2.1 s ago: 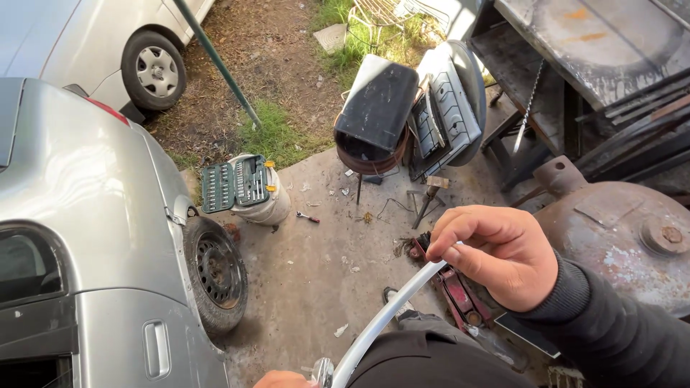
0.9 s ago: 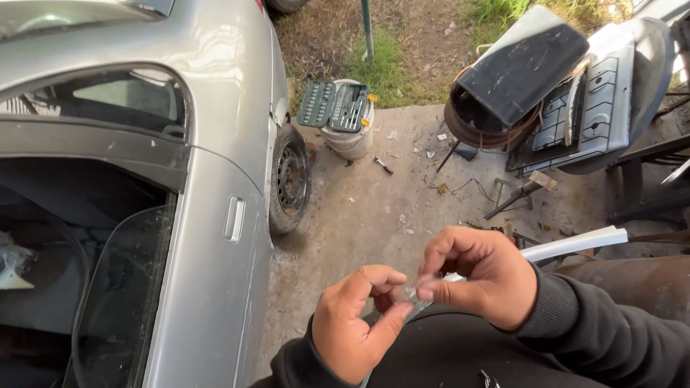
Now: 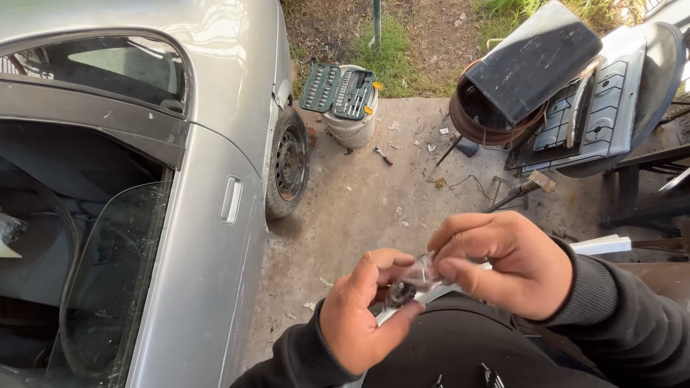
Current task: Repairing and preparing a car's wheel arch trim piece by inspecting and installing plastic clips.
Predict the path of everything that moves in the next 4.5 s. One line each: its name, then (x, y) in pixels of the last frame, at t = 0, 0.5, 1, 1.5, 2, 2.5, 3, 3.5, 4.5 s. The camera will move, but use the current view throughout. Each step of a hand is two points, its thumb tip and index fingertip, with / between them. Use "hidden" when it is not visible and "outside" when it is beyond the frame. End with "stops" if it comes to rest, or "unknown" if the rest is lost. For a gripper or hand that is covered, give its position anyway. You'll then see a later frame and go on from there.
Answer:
curved silver wheel arch trim: (437, 292) (463, 274) (455, 271) (520, 246) (485, 254) (509, 234) (536, 163) (433, 25) (342, 121)
small clear plastic fastener bag: (413, 279) (410, 279) (400, 274) (407, 266) (415, 282) (424, 268) (457, 215) (395, 130) (291, 165)
left hand: (416, 313)/(408, 268) (401, 293)/(393, 244) (395, 282)/(378, 253) (396, 281)/(381, 258) (391, 275)/(383, 268) (405, 258)/(409, 242) (443, 195)/(438, 177) (357, 98)/(359, 91) (274, 177)/(269, 173)
right hand: (453, 273)/(441, 283) (434, 289)/(423, 281) (425, 291)/(420, 274) (435, 269)/(431, 258) (430, 230)/(402, 263) (433, 233)/(413, 254) (449, 183)/(440, 203) (401, 127)/(411, 124) (370, 173)/(367, 178)

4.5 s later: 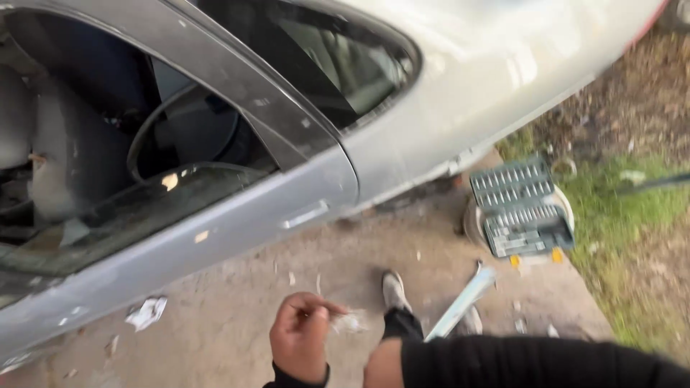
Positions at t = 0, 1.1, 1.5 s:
curved silver wheel arch trim: (458, 307) (471, 269) (431, 250)
small clear plastic fastener bag: (347, 321) (300, 217) hidden
left hand: (323, 308)/(323, 301) (282, 207)/(293, 206) (317, 261)/(313, 269)
right hand: outside (425, 294)/(419, 293) (402, 267)/(395, 263)

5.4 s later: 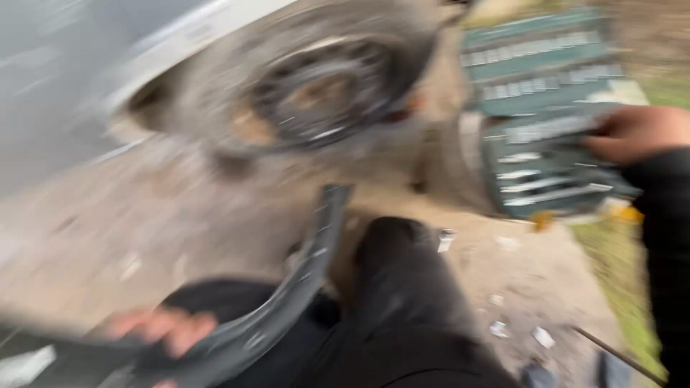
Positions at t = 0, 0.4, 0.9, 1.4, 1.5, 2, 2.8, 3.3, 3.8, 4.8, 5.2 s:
curved silver wheel arch trim: (221, 350) (197, 385) outside outside (237, 386) outside outside outside outside outside outside
small metal screw: hidden hidden hidden hidden hidden (187, 244) (333, 317) (378, 299) hidden hidden hidden
left hand: outside/(154, 342) outside/(159, 309) outside/(190, 320) outside/(210, 312) outside/(212, 307) outside/(93, 357) outside outside outside outside/(127, 384) outside/(155, 361)

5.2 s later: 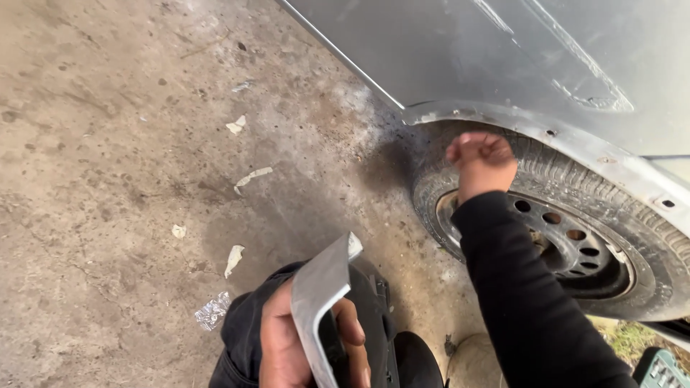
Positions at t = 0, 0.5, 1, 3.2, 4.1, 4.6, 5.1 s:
curved silver wheel arch trim: (318, 339) (317, 330) (318, 329) (315, 335) (309, 321) (305, 323) (293, 321)
left hand: (342, 377)/(318, 276) (336, 357)/(316, 267) (340, 355)/(321, 269) (344, 365)/(315, 270) (338, 345)/(315, 259) (328, 334)/(313, 263) (323, 322)/(305, 265)
right hand: (462, 139)/(471, 139) (481, 115)/(481, 109) (486, 90)/(481, 79) (469, 99)/(467, 99) (455, 133)/(462, 135) (451, 125)/(453, 125) (449, 120)/(450, 120)

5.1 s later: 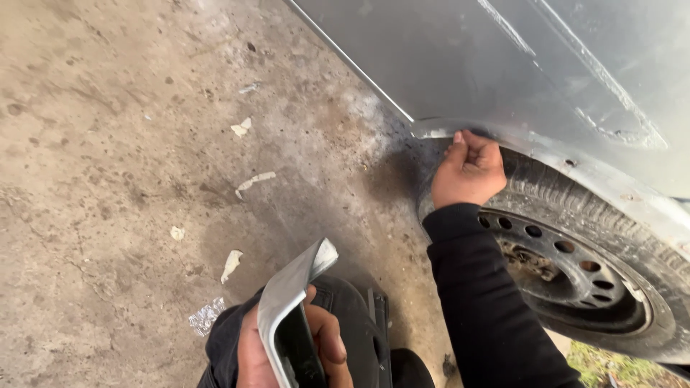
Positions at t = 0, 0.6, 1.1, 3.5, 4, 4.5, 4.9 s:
curved silver wheel arch trim: (282, 347) (288, 348) (297, 344) (273, 347) (267, 348) (273, 348) (273, 348)
left hand: (314, 353)/(299, 284) (319, 348)/(306, 281) (322, 364)/(311, 284) (306, 360)/(301, 313) (269, 343)/(297, 296) (274, 339)/(295, 295) (298, 338)/(298, 297)
right hand: (460, 133)/(461, 134) (478, 146)/(476, 146) (498, 112)/(484, 116) (437, 127)/(435, 122) (445, 124)/(451, 115) (442, 123)/(441, 117) (438, 131)/(435, 124)

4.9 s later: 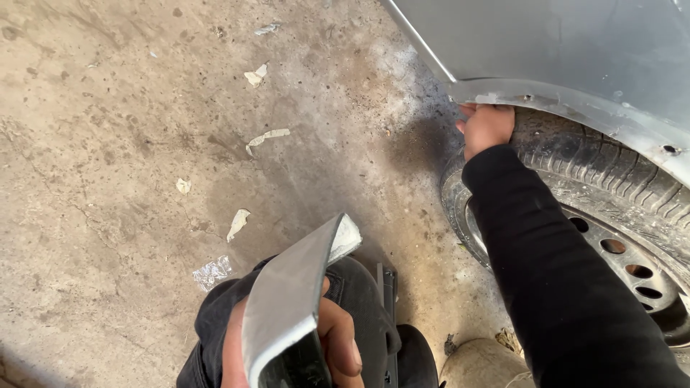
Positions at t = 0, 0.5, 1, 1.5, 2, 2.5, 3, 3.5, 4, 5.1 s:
curved silver wheel arch trim: (278, 339) (283, 344) (280, 344) (275, 341) (281, 333) outside outside outside outside outside
left hand: (309, 335)/(311, 280) (297, 314)/(306, 266) (283, 297)/(301, 257) (275, 331)/(305, 272) (305, 332)/(310, 270) outside/(331, 256) outside/(395, 290) outside outside outside/(387, 356)
right hand: (483, 96)/(480, 88) (487, 93)/(487, 85) (484, 95)/(483, 86) (480, 92)/(474, 85) (491, 96)/(491, 92) (429, 273)/(422, 278) outside outside outside outside

